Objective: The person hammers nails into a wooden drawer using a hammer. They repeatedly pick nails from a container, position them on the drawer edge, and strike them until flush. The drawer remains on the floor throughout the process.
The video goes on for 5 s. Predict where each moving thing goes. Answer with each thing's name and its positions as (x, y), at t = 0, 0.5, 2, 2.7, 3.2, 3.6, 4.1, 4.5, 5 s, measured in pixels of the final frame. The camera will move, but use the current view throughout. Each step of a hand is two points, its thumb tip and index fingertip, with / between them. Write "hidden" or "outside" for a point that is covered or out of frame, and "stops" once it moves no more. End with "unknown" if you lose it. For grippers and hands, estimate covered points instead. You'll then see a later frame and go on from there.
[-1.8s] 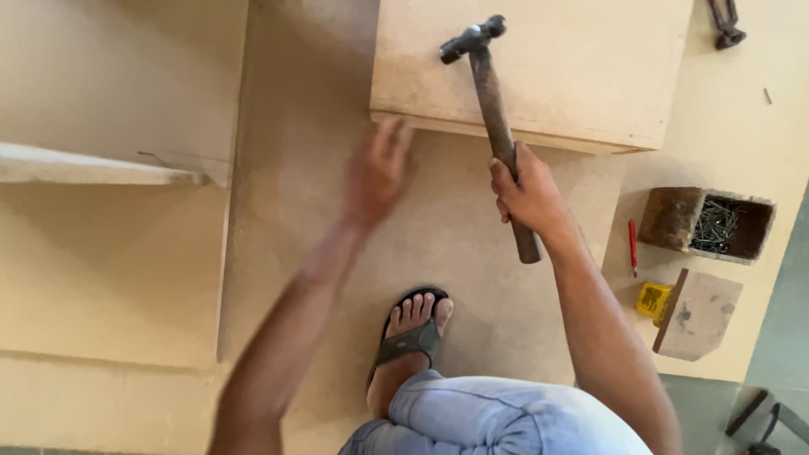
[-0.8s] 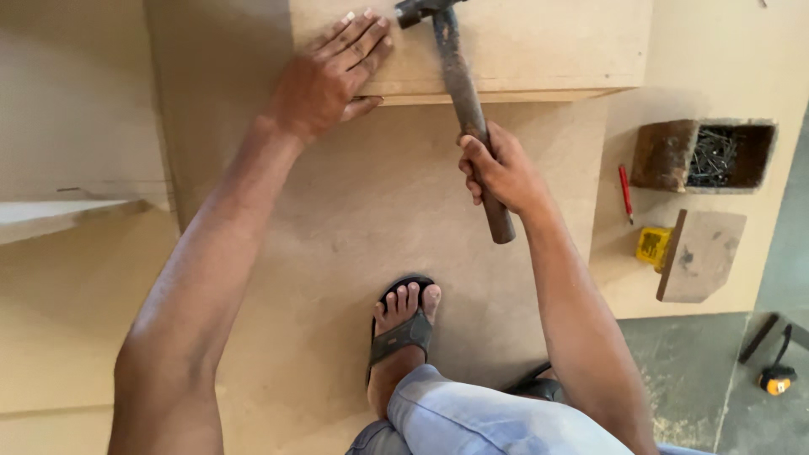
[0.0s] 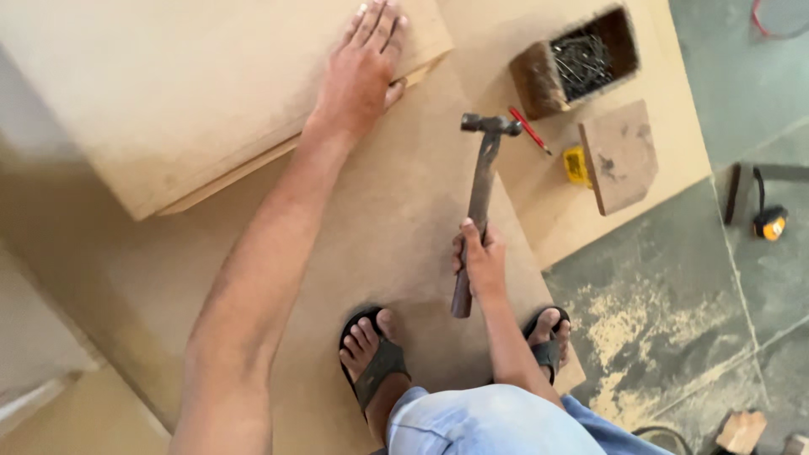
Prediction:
ball-peen hammer with wooden handle: (479, 205) (443, 222) (403, 191) (427, 211) (439, 213) stops
left hand: (401, 85)/(400, 19) (436, 61)/(412, 4) (384, 98)/(386, 30) (414, 70)/outside (360, 89)/(334, 19) (428, 58)/outside (336, 111)/(272, 52) (213, 175)/(142, 122) (153, 209)/(75, 170)
right hand: (465, 219)/(464, 230) (438, 232)/(434, 242) (394, 186)/(390, 192) (419, 211)/(416, 218) (431, 211)/(428, 215) (432, 211)/(430, 217) (433, 212)/(432, 218) (434, 210)/(433, 210) (432, 207)/(430, 205)

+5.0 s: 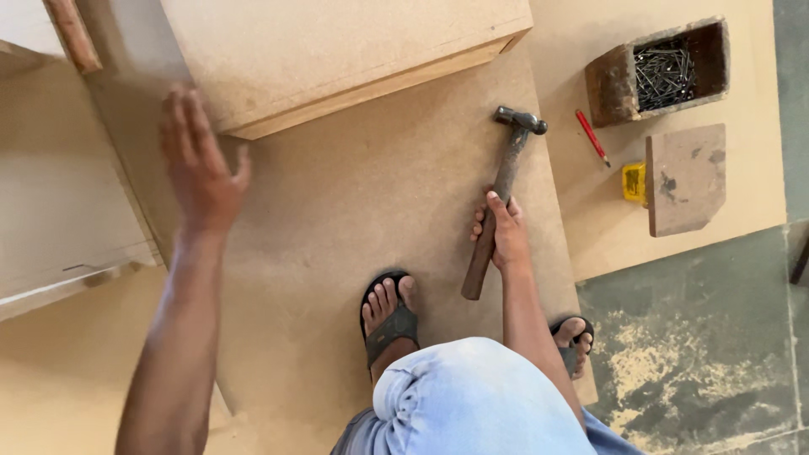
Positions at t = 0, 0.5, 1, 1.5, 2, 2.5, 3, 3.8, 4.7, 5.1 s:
ball-peen hammer with wooden handle: (499, 196) (497, 195) (503, 194) (547, 93) (544, 87) (562, 149) (725, 79) (650, 113) (633, 152) (581, 214)
left hand: (242, 145)/(192, 94) (280, 128)/(232, 65) (355, 144)/(357, 92) (457, 121)/(463, 76) (461, 98)/(469, 63) (523, 48)/outside (499, 60)/outside (489, 25)/outside (509, 55)/outside (502, 55)/outside
right hand: (491, 193)/(488, 193) (490, 195)/(486, 193) (489, 201)/(502, 187) (530, 142)/(569, 87) (536, 126)/(564, 65) (540, 166)/(556, 149) (708, 119)/(739, 90) (612, 149)/(602, 149) (597, 182)/(589, 169) (553, 228)/(555, 202)

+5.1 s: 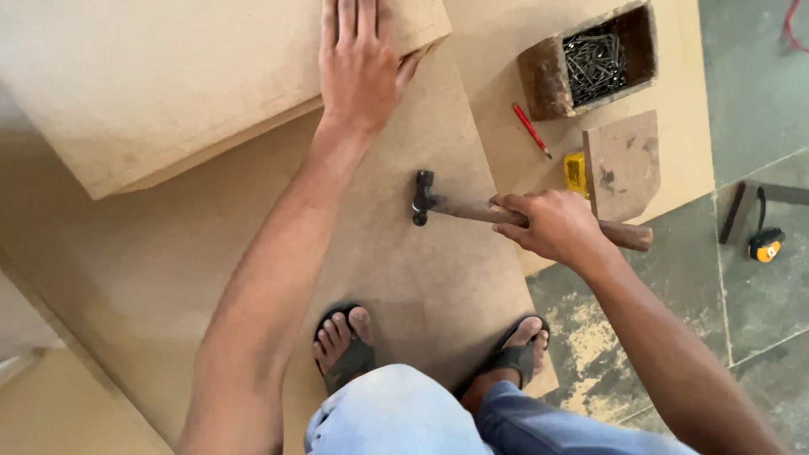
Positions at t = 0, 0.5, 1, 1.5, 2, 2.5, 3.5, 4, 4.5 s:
ball-peen hammer with wooden handle: (521, 217) (467, 202) (449, 213) (446, 212) (457, 203) (492, 212) (492, 212) (483, 206) (429, 137)
steel nail: hidden hidden hidden hidden hidden hidden (378, 166) (290, 103) (294, 102)
left hand: (425, 55)/outside (246, 157)/(185, 84) (149, 198)/(108, 153) (156, 190)/(97, 149) (203, 173)/(175, 115) (406, 143)/(390, 143) (368, 177)/(366, 168) (298, 105)/(286, 99) (300, 107)/(289, 100)
right hand: (497, 230)/(497, 202) (457, 186)/(455, 165) (418, 169)/(411, 150) (411, 176)/(406, 155) (411, 169)/(409, 149) (597, 96)/(606, 79) (403, 177)/(393, 123) (475, 208)/(483, 191) (441, 186)/(440, 170)

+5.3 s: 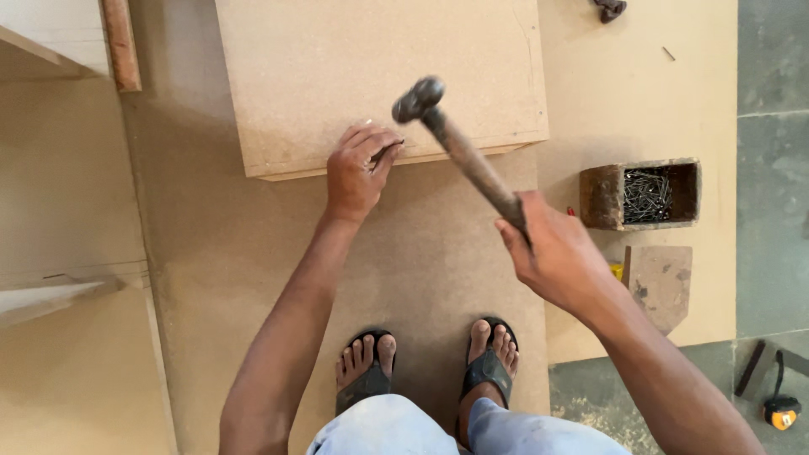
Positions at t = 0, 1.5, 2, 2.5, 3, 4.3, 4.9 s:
ball-peen hammer with wooden handle: (490, 186) (490, 177) (573, 165) (633, 216) (540, 200) (463, 207) (616, 200)
left hand: (400, 147)/(394, 139) (398, 150)/(394, 145) (384, 166)/(385, 149) (385, 210)/(375, 205) stops
right hand: (501, 224)/(517, 207) (499, 226)/(519, 209) (529, 229)/(535, 234) (525, 243)/(539, 229) (500, 236)/(509, 241) (476, 233)/(492, 229) (515, 247)/(522, 242)

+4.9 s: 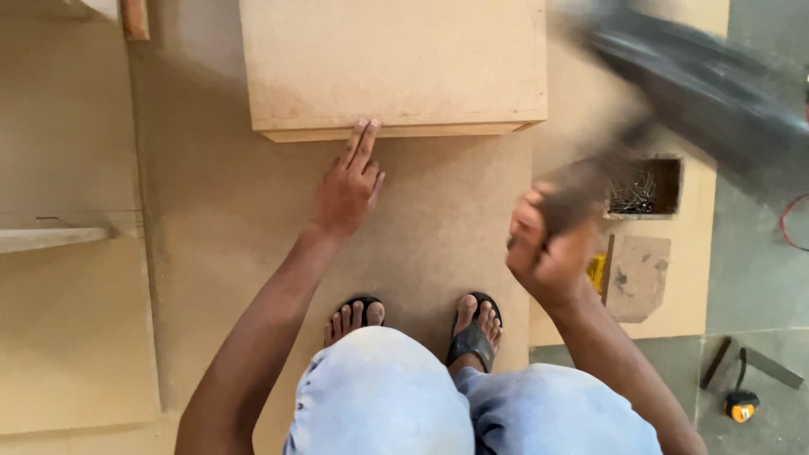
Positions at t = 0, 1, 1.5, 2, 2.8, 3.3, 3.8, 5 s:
ball-peen hammer with wooden handle: (607, 164) (448, 157) (448, 153) (440, 143) (483, 181) (504, 212) (496, 216) (445, 240)
left hand: (382, 174)/(372, 174) (379, 167)/(368, 167) (377, 164)/(368, 165) (378, 164)/(372, 155) (432, 138)/(400, 73) (401, 129)/(369, 69) (303, 130)/(259, 73) (518, 134)/(505, 75)
right hand: (508, 213)/(515, 211) (461, 199)/(473, 147) (461, 203)/(464, 151) (453, 197)/(460, 145) (475, 207)/(503, 170) (488, 238)/(505, 221) (485, 244)/(500, 225) (495, 251)/(507, 227)

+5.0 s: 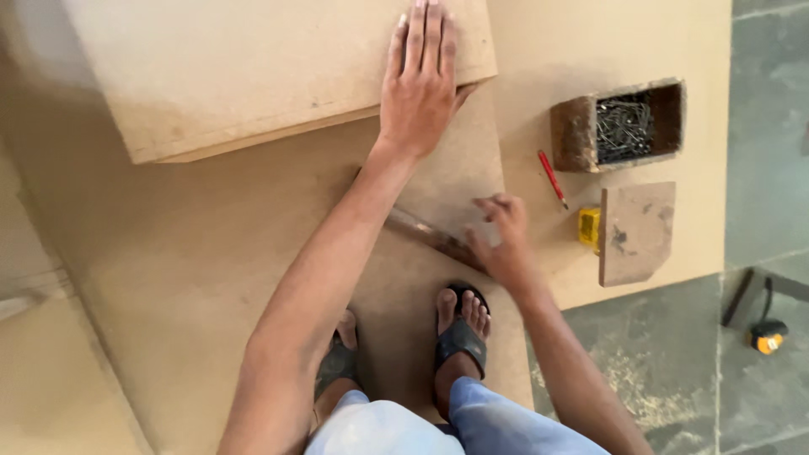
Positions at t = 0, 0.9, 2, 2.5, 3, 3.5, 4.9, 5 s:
ball-peen hammer with wooden handle: (423, 230) (423, 230) (423, 230) (423, 230) (403, 229) (406, 232) (464, 136) (469, 139)
steel nail: hidden hidden (543, 123) (354, 162) (341, 80) (353, 70) (354, 75) (354, 78)
left hand: (475, 83)/(441, 12) (166, 161)/(96, 113) (269, 188)/(269, 172) (335, 187)/(336, 170) (343, 88)/(336, 82) (355, 74)/(348, 69) (354, 80)/(348, 71) (355, 81)/(348, 70)

